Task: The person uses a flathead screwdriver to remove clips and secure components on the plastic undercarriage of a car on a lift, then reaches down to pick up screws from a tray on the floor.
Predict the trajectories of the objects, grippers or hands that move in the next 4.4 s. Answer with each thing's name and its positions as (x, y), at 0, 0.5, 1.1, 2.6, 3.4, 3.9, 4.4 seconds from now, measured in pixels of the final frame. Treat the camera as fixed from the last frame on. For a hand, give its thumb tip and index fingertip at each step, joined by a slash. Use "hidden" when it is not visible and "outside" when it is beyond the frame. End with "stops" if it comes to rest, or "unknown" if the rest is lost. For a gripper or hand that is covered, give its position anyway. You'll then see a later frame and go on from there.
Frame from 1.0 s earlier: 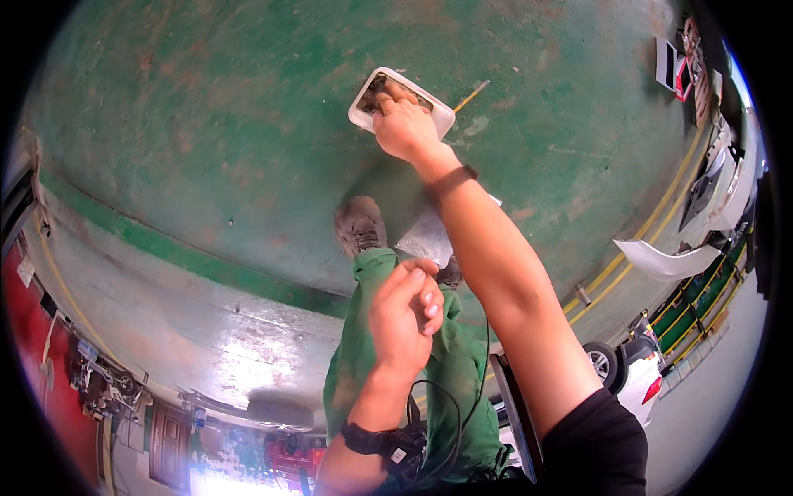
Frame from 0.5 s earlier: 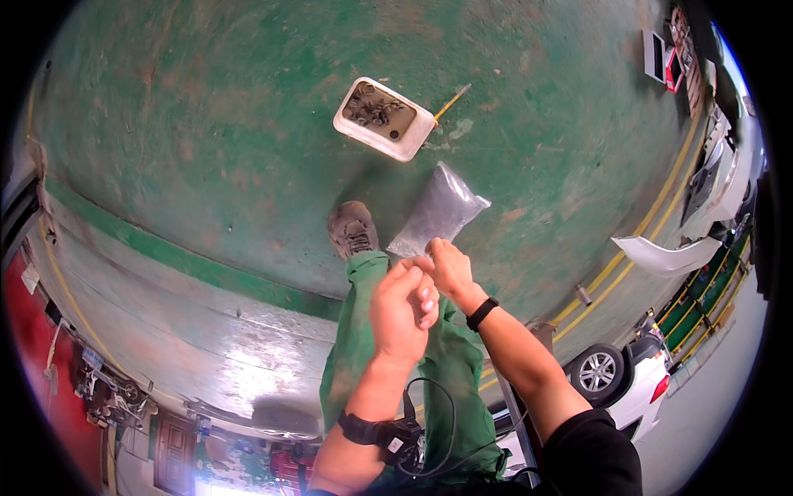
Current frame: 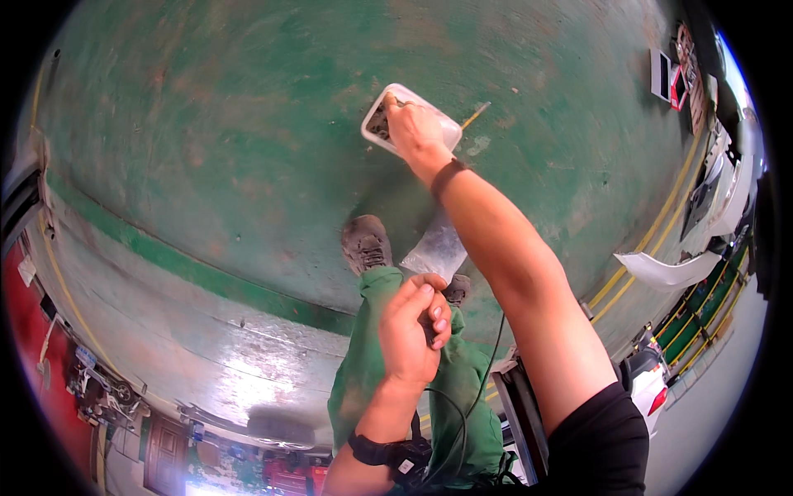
left hand: (428, 285)/(441, 282) (416, 282)/(428, 280) (461, 435)/(479, 429) unknown
right hand: (398, 111)/(396, 100) (409, 131)/(422, 131) (505, 420)/(489, 409) unknown

